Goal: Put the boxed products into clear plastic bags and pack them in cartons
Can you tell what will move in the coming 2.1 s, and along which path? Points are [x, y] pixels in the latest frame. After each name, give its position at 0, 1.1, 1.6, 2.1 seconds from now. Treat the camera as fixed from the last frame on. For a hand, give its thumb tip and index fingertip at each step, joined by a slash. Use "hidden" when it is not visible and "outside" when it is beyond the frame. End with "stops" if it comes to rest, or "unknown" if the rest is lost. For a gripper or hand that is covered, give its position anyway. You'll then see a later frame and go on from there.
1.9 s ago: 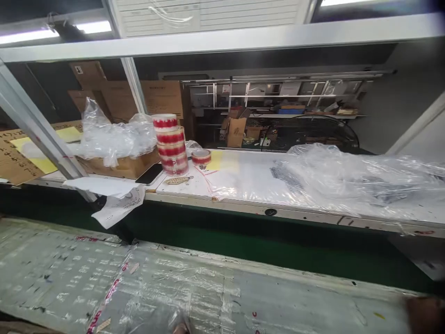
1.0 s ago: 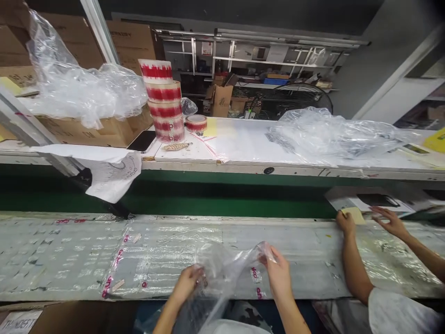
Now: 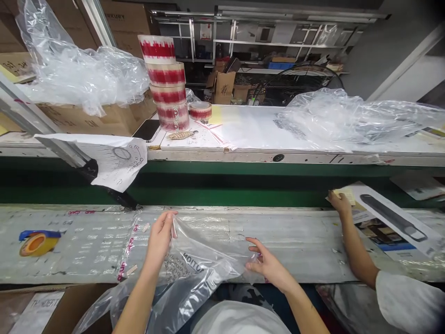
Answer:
clear plastic bag: [191, 283] [240, 267] [270, 263] [247, 261]
left hand: [173, 212]/[176, 215] [200, 210]/[199, 210] unknown
right hand: [247, 265]/[245, 241] [292, 230]/[287, 238] [294, 225]/[284, 227] [297, 230]/[286, 235]

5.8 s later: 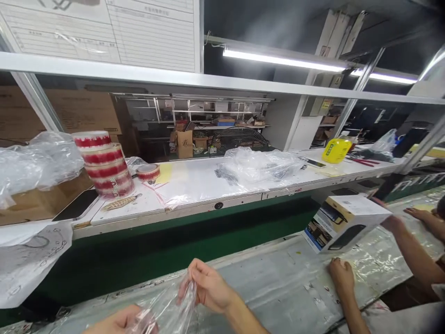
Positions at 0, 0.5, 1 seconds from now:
clear plastic bag: [165, 311] [190, 268] [213, 303]
right hand: [194, 270]/[192, 277] [222, 261]/[215, 273] [270, 288]/[266, 299]

